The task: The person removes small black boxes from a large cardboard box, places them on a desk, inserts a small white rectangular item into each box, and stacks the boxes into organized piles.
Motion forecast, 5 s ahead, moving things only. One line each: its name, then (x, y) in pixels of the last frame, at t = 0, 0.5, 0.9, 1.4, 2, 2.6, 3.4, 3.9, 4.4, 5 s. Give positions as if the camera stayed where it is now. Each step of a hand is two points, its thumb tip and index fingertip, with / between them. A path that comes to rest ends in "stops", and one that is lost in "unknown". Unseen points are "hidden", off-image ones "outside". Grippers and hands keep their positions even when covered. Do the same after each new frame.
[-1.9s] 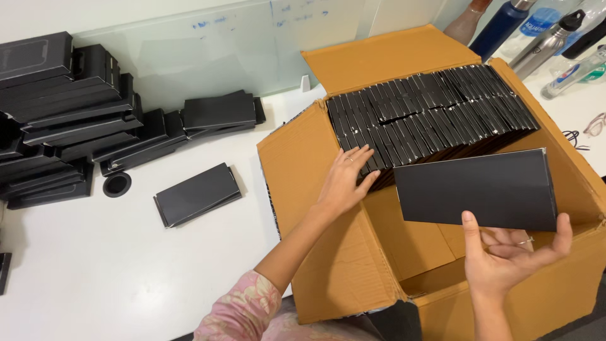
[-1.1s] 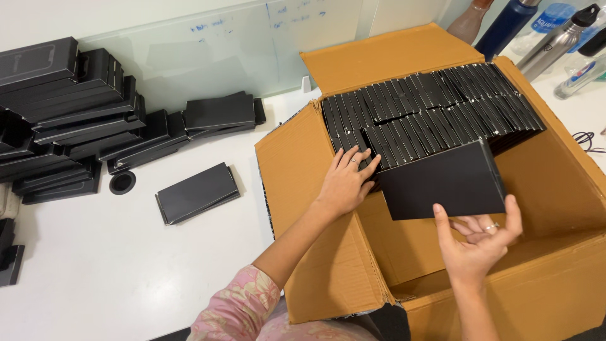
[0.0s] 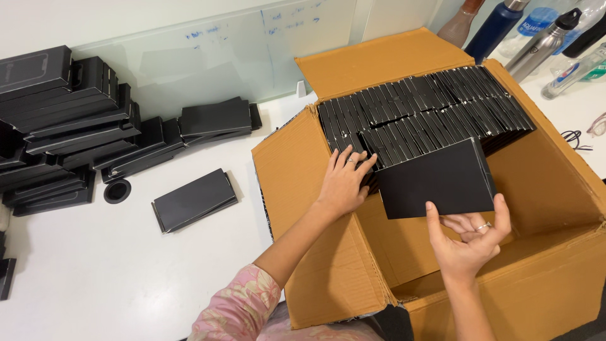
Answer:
slim black box: (437, 181) (433, 183) (436, 182) (435, 180) (436, 178) (423, 168) (382, 156) (374, 158) (372, 161) (372, 169)
left hand: (363, 189)/(373, 155) (366, 186)/(370, 152) (368, 177)/(368, 156) (372, 173)/(363, 155) (373, 173)/(368, 154) (370, 174)/(368, 152) (361, 181)/(364, 130) (363, 184)/(362, 125) (363, 182)/(368, 134) (363, 184)/(375, 147)
right hand: (434, 205)/(497, 195) (432, 207)/(491, 195) (434, 207)/(495, 197) (434, 206)/(495, 197) (436, 202)/(497, 195) (423, 190)/(473, 175) (379, 179)/(404, 150) (371, 181)/(386, 148) (371, 188)/(377, 151) (376, 194)/(381, 167)

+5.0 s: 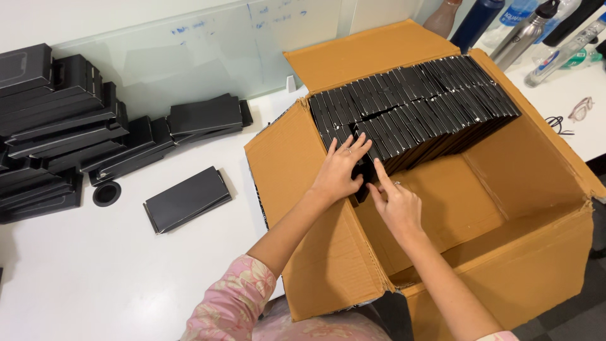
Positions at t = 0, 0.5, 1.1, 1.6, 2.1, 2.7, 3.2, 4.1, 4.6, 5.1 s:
slim black box: (366, 163) (365, 166) (370, 157) (368, 152) (368, 156) (367, 158) (362, 152) (363, 151) (363, 146) hidden
left hand: (358, 178)/(369, 141) (378, 171)/(366, 141) (383, 172)/(366, 146) (379, 173)/(364, 148) (381, 182)/(357, 132) (365, 188)/(347, 128) (363, 177)/(345, 127) (358, 175)/(346, 127) (362, 177)/(349, 125) (373, 181)/(350, 128)
right hand: (372, 188)/(376, 161) (363, 193)/(378, 189) (366, 197)/(369, 196) (369, 185)/(363, 190) (367, 192)/(365, 188) (367, 203)/(368, 199) (371, 201)/(369, 198) (369, 195)/(368, 198) (362, 195)/(366, 194) (363, 202)/(365, 192)

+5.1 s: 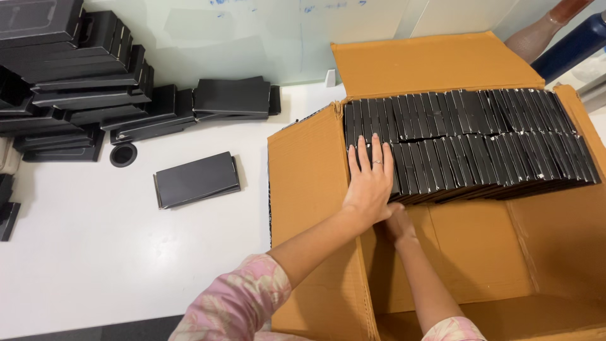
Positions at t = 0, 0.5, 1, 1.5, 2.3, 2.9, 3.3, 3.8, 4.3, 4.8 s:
left hand: (397, 211)/(383, 146) (395, 201)/(382, 141) (401, 200)/(387, 142) stops
right hand: (382, 219)/(386, 209) (386, 213)/(393, 207) (399, 208)/(399, 202) (432, 204)/(474, 191) (465, 180)/(469, 181) (585, 180)/(561, 178) (578, 174)/(566, 176) (523, 153)/(573, 176) (525, 152)/(572, 174) (523, 154)/(546, 169)

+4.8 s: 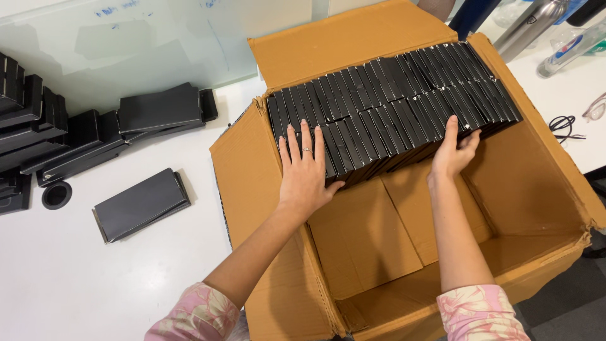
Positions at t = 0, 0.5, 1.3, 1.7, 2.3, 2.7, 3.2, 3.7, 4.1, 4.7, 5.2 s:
right hand: (453, 119)/(479, 130) (447, 120)/(484, 128) (449, 123)/(488, 131) (448, 122)/(499, 127) (446, 125)/(502, 129) (448, 128)/(513, 127) (451, 122)/(511, 127) (428, 140)/(438, 148) (388, 148)/(402, 154) (341, 148)/(393, 163) (337, 161)/(341, 154)

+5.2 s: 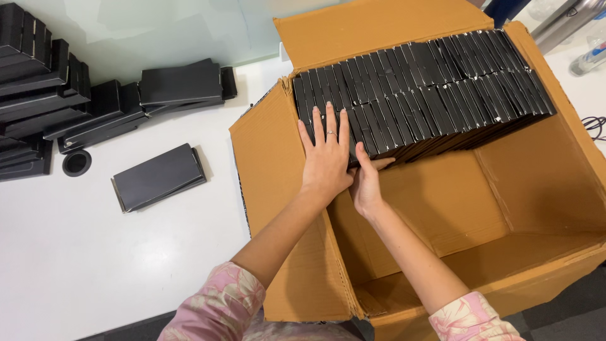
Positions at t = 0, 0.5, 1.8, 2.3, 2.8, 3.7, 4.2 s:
slim black box with white inner flap: (158, 176) (158, 176) (158, 176) (168, 184) (110, 197) (123, 228) (135, 225)
left hand: (348, 172)/(340, 112) (345, 173)/(340, 110) (113, 207)/(112, 205) (127, 202)/(129, 200) (93, 195)/(96, 182) (126, 232)/(129, 217) (119, 230)/(108, 197)
right hand: (362, 146)/(363, 141) (357, 150)/(349, 140) (174, 181)/(192, 164) (194, 190)/(217, 171) (167, 222)/(195, 183) (139, 224)/(139, 210) (152, 207)/(162, 210)

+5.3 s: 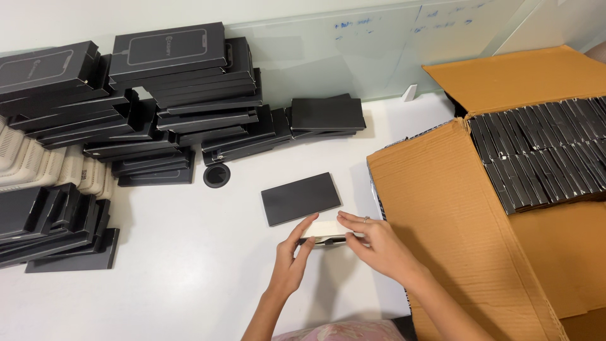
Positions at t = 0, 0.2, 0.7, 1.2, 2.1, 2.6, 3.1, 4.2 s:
left hand: (312, 238)/(316, 215) (303, 234)/(315, 216) (301, 234)/(315, 217) (301, 231)/(315, 215) (312, 239)/(314, 214) stops
right hand: (350, 238)/(339, 216) (356, 235)/(341, 217) (367, 237)/(350, 239) (367, 234)/(337, 238) (363, 241)/(335, 242) (359, 244)/(331, 243) (360, 244)/(330, 241) (354, 232)/(335, 238)

